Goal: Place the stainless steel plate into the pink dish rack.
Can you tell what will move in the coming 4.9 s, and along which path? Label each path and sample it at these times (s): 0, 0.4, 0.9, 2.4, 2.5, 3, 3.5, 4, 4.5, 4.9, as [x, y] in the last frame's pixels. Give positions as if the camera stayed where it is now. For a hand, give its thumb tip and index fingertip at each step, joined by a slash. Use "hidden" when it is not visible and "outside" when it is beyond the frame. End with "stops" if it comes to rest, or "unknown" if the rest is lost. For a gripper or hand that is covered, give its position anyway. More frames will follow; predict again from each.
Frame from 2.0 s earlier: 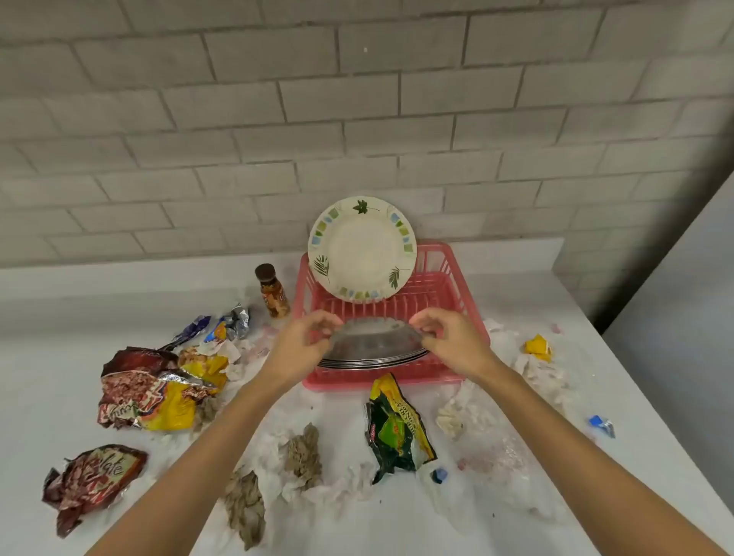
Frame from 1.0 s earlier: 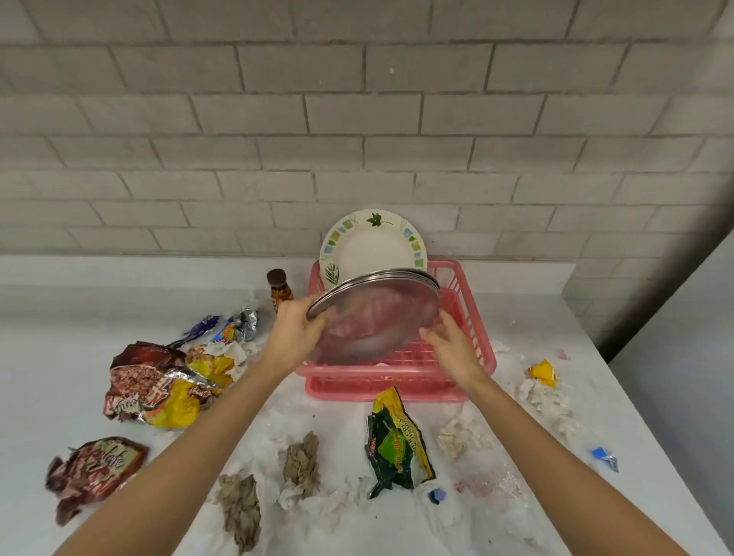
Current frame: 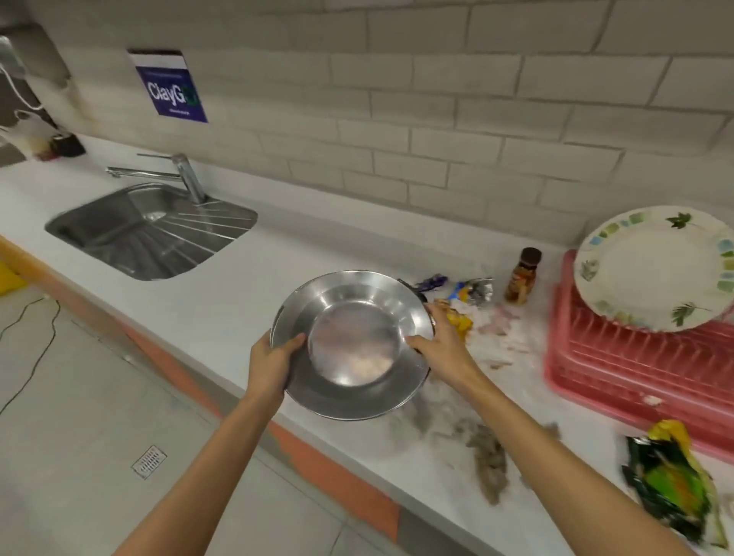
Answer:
stainless steel plate: [352, 344] [270, 324] [269, 318] hidden hidden hidden hidden hidden hidden hidden
white plate with leaf pattern: [658, 268] [658, 268] [658, 268] [648, 269] [645, 271] [636, 276] [641, 274] [660, 274] [683, 252] [695, 271]
small crumpled white tissue: hidden hidden hidden [660, 392] [660, 392] [660, 392] [660, 392] [643, 359] [586, 411] [586, 411]
left hand: [303, 337]/[301, 326] [230, 334]/[227, 328] [253, 340]/[234, 338] [613, 260]/[607, 242] [611, 254]/[606, 233] [599, 244]/[603, 233] [610, 246]/[608, 233] [637, 248]/[641, 234] [659, 216]/[664, 208] [665, 241]/[655, 239]
right hand: [404, 337]/[411, 302] [320, 341]/[323, 319] [334, 339]/[331, 320] outside outside outside [676, 330]/[685, 333] [653, 361]/[658, 361] outside outside

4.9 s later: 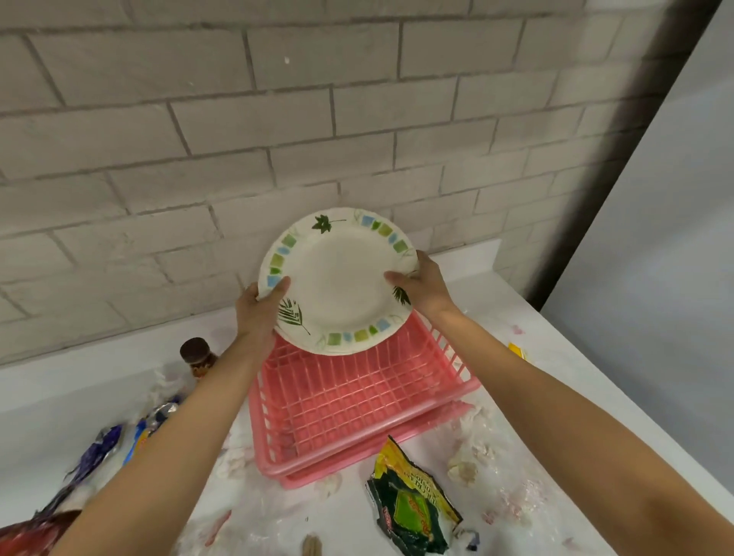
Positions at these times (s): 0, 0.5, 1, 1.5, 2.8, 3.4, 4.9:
white plate with leaf pattern: [338, 280] [375, 284] [426, 284] [416, 307] [418, 323] [417, 328] [446, 346]
white plate with leaf pattern: hidden [298, 310] [273, 305] [283, 313] [299, 340] [297, 340] [339, 332]
left hand: [290, 281]/[284, 282] [256, 298]/[270, 300] [210, 298]/[221, 299] [220, 303]/[230, 304] [232, 334]/[253, 339] [234, 334]/[256, 340] [258, 344]/[272, 333]
right hand: [385, 278]/[397, 262] [421, 267]/[426, 248] [459, 261]/[448, 214] [439, 289]/[417, 236] [455, 328]/[444, 270] [450, 315]/[469, 280] [389, 333]/[385, 315]

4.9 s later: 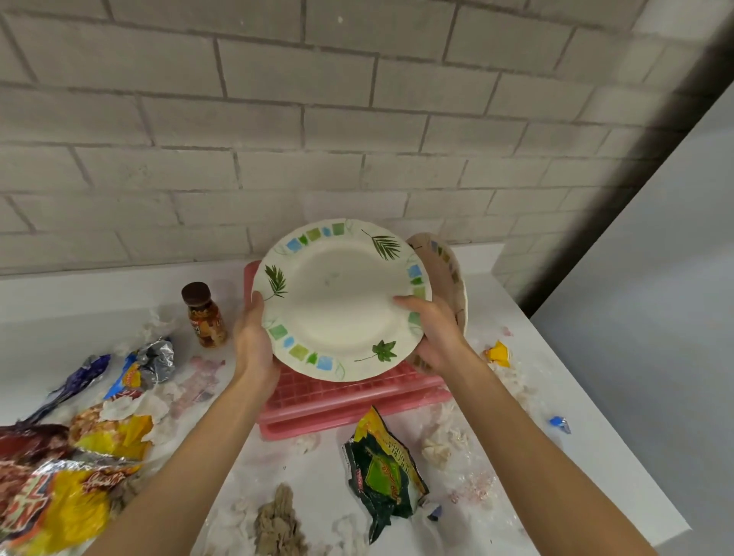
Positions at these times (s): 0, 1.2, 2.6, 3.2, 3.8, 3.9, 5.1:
white plate with leaf pattern: [342, 299] [425, 296] [402, 305] [405, 304] [397, 306] stops
left hand: [264, 294]/[278, 288] [276, 337]/[276, 312] [274, 335]/[277, 324] [275, 332]/[270, 311] [309, 385]/[321, 370] [321, 406]/[329, 395] outside
right hand: [391, 306]/[390, 289] [450, 256]/[447, 265] [416, 264]/[413, 260] [425, 285]/[414, 243] [425, 417]/[406, 398] [446, 422]/[426, 397] outside

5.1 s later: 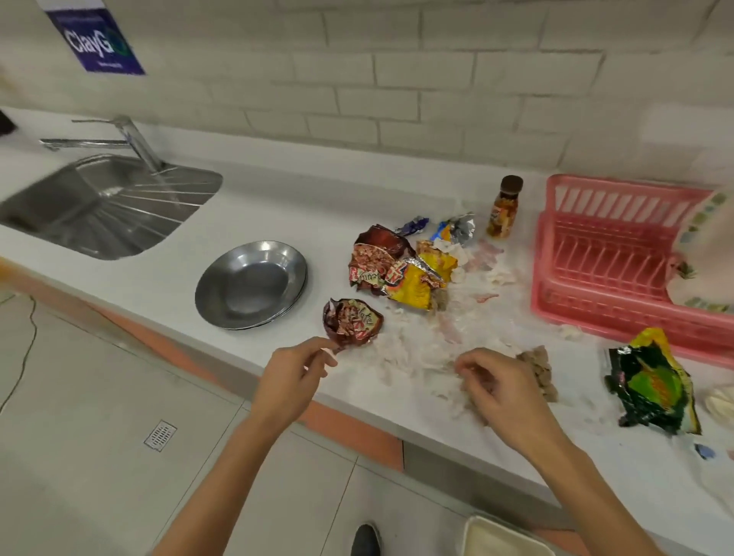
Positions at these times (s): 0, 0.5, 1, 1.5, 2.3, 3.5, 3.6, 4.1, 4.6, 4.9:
stainless steel plate: [250, 283] [250, 283] [248, 288] [237, 287] [421, 272] outside outside [697, 238] [689, 243] [689, 244]
left hand: [318, 355]/[337, 349] [216, 304]/[201, 311] [212, 313]/[205, 340] [200, 308]/[217, 316] [371, 302]/[370, 294] [601, 300]/[605, 288] [610, 297]/[612, 288] stops
right hand: [467, 372]/[454, 371] [338, 322]/[330, 316] [332, 325]/[321, 317] [317, 329]/[318, 310] [467, 286]/[454, 274] outside outside outside outside outside

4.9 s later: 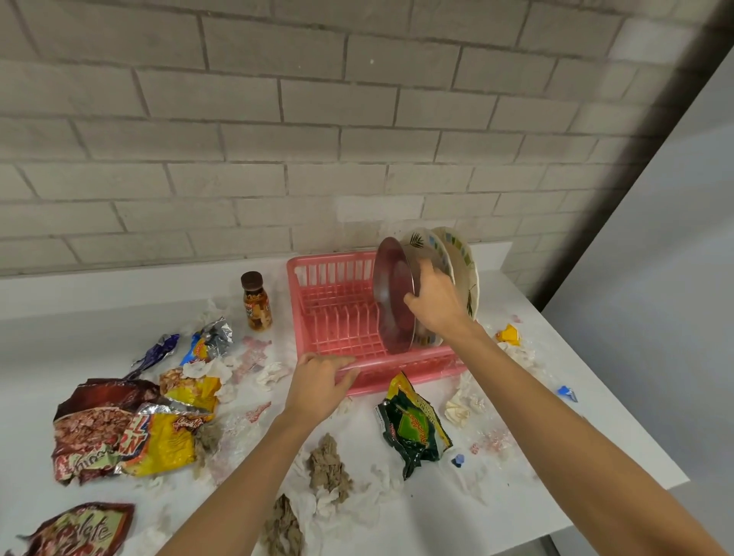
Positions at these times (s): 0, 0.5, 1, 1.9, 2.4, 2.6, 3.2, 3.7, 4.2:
stainless steel plate: outside outside outside outside outside outside [184, 368] [354, 272] [380, 279]
left hand: [359, 367]/[357, 357] [360, 367]/[358, 357] [315, 375]/[322, 358] outside outside outside [148, 456]/[166, 413] [294, 380]/[295, 352] [327, 372]/[328, 365]
right hand: [409, 295]/[416, 267] [414, 301]/[421, 287] [351, 337]/[350, 340] [73, 514]/[71, 528] [62, 512]/[70, 522] [15, 477]/[37, 486] [238, 373]/[223, 363] [393, 286]/[381, 282] [410, 264]/[398, 239]

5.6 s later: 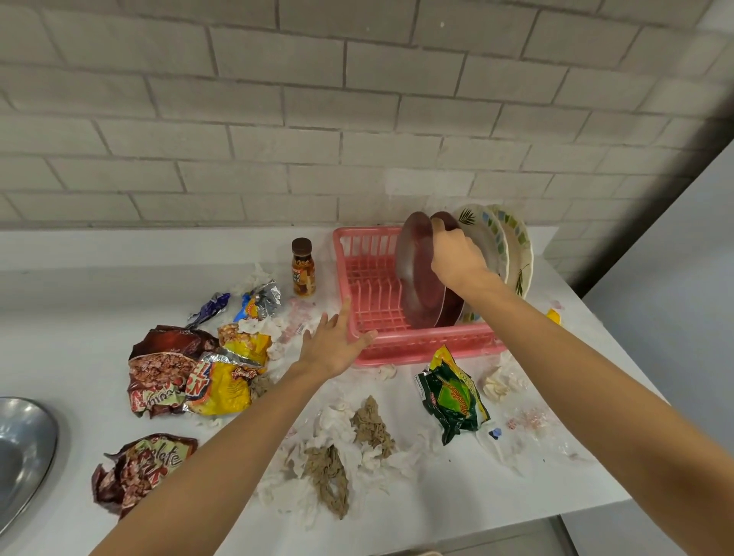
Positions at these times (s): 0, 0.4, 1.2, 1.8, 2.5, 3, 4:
stainless steel plate: [16, 459] [16, 459] [16, 459] [16, 459] [16, 459] outside [72, 455]
left hand: [376, 331]/[346, 294] [375, 330]/[346, 293] [363, 325]/[351, 295] [181, 389]/[202, 377] outside outside [1, 529]/[15, 520]
right hand: [447, 251]/[440, 218] [443, 253]/[444, 220] [416, 260]/[420, 261] [263, 367]/[265, 381] [52, 487]/[54, 499] [128, 461]/[128, 474] [199, 405]/[186, 406]

